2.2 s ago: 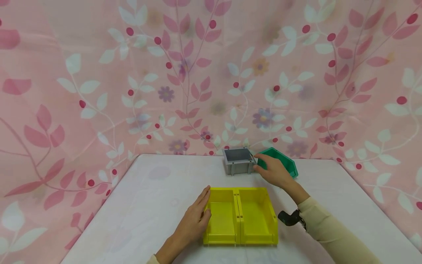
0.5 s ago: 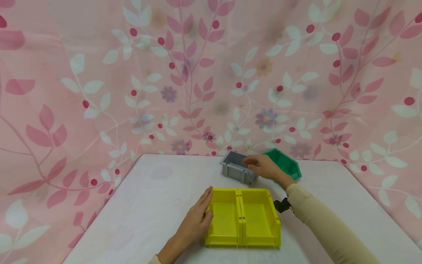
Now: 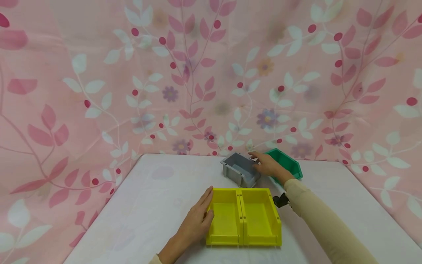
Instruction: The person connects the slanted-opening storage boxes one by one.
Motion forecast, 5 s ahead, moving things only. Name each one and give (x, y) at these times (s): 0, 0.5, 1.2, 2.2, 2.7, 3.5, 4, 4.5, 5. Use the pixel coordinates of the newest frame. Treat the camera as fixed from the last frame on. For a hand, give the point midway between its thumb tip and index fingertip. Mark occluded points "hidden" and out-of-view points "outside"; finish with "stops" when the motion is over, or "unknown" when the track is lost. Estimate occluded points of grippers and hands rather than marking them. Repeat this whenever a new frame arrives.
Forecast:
gray storage bin: (241, 170) (242, 174) (248, 162) (261, 157) (267, 158) (277, 162) (281, 168) (286, 174) (291, 180)
right hand: (250, 160) (250, 170) (258, 158) (271, 152) (277, 153) (289, 158) (292, 162) (298, 169) (303, 174)

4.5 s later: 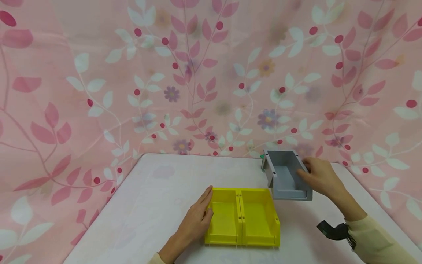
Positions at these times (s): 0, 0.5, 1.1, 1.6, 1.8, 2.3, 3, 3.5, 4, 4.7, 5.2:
gray storage bin: (287, 175) (291, 180) (293, 189) (294, 194) (295, 196) (293, 202) (294, 202) (292, 205) stops
right hand: (298, 169) (304, 174) (306, 182) (307, 189) (308, 191) (306, 195) (305, 196) (304, 199) (290, 184) (257, 181) (256, 184)

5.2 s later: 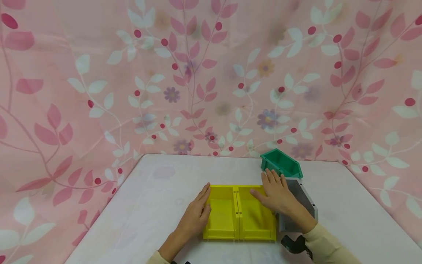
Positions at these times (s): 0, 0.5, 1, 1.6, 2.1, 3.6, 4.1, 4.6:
gray storage bin: (293, 205) (292, 208) (291, 210) (290, 211) (290, 212) (277, 213) (273, 212) (270, 212)
yellow storage bin: (220, 212) (220, 212) (220, 212) (220, 212) (220, 212) (209, 211) (205, 210) (202, 209)
yellow storage bin: (255, 213) (255, 213) (255, 213) (255, 213) (255, 213) (242, 211) (238, 210) (236, 210)

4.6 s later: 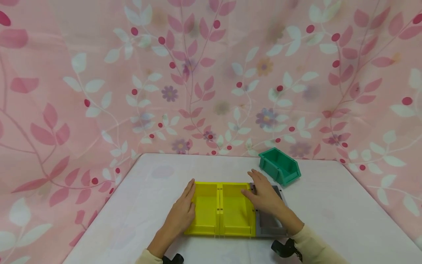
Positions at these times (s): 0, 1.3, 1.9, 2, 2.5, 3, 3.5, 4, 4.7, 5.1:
green storage bin: (280, 166) (279, 166) (278, 168) (278, 169) (276, 163) (276, 155) (279, 151) (282, 152) (284, 156) (286, 158)
right hand: (245, 182) (284, 155) (289, 162) (289, 164) (288, 162) (289, 155) (292, 151) (295, 151) (297, 153) (300, 155)

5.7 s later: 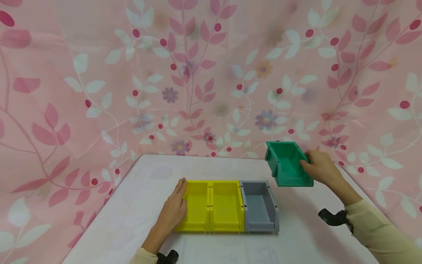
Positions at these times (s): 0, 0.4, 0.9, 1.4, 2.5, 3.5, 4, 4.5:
green storage bin: (289, 164) (291, 167) (294, 172) (295, 178) (294, 188) (293, 193) stops
right hand: (302, 162) (305, 165) (307, 170) (309, 175) (307, 185) (306, 191) stops

